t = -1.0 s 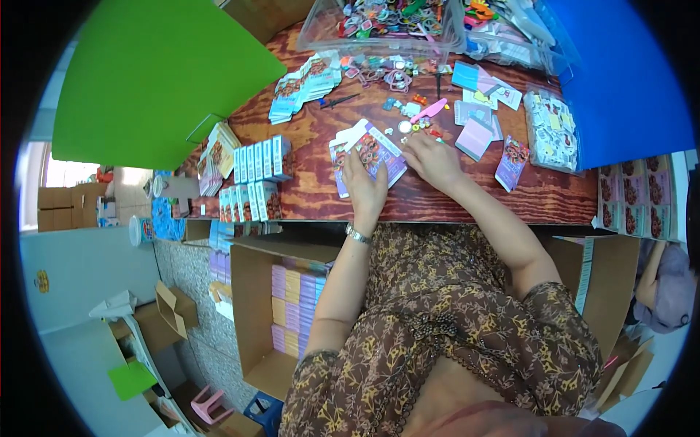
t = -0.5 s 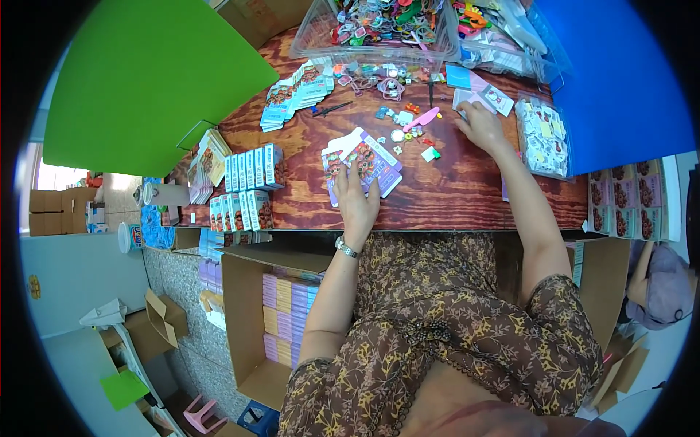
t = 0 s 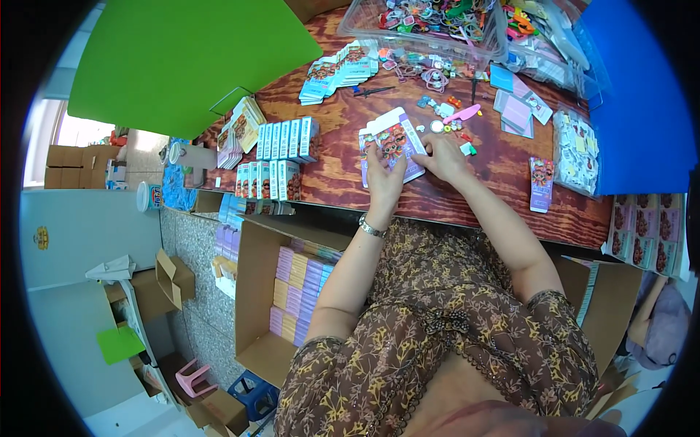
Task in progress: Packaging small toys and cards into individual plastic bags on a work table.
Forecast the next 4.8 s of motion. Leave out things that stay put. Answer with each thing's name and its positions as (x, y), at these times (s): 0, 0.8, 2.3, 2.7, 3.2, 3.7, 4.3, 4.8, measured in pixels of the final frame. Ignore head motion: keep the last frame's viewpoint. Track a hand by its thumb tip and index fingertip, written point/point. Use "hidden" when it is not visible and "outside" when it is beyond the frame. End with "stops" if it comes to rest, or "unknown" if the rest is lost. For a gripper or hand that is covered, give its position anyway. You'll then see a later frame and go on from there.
purple printed toy carton: (398, 144) (443, 158) (450, 176) (469, 181) (512, 172) stops
purple printed toy carton: hidden (375, 155) (375, 155) (375, 155) (383, 147) (409, 159) (448, 175) (449, 181)
left hand: (405, 154)/(376, 143) (446, 173)/(428, 142) (447, 187)/(431, 151) (467, 192)/(440, 143) (408, 143)/(357, 123) (435, 169)/(394, 142) (450, 188)/(434, 163) (453, 195)/(436, 160)
right hand: (416, 160)/(422, 146) (452, 177)/(451, 158) (463, 189)/(460, 166) (489, 173)/(486, 159) (518, 146)/(521, 122) (444, 184)/(435, 165) (454, 190)/(451, 177) (456, 183)/(455, 172)

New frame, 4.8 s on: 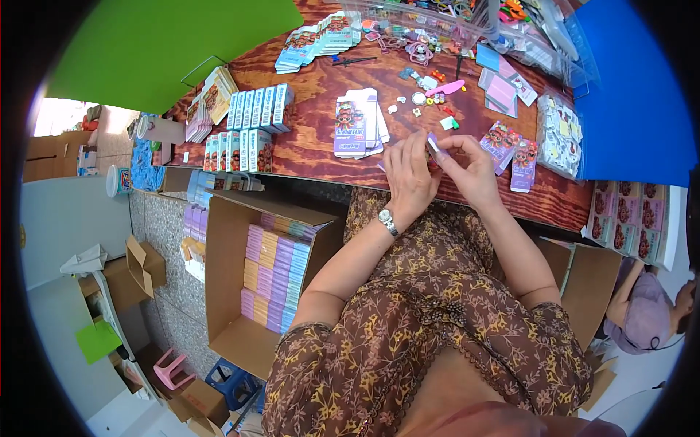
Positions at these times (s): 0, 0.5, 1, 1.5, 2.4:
purple printed toy carton: (433, 151) (436, 154) (448, 158) (489, 124) (484, 118)
purple printed toy carton: (350, 127) (350, 127) (350, 127) (357, 115) (439, 149)
left hand: (435, 168)/(420, 129) (431, 170)/(421, 127) (441, 161)/(430, 122) (376, 123)/(330, 95) (439, 170)/(425, 138)
right hand: (439, 155)/(438, 144) (450, 162)/(445, 142) (455, 163)/(456, 139) (521, 128)/(531, 107) (458, 134)/(448, 131)

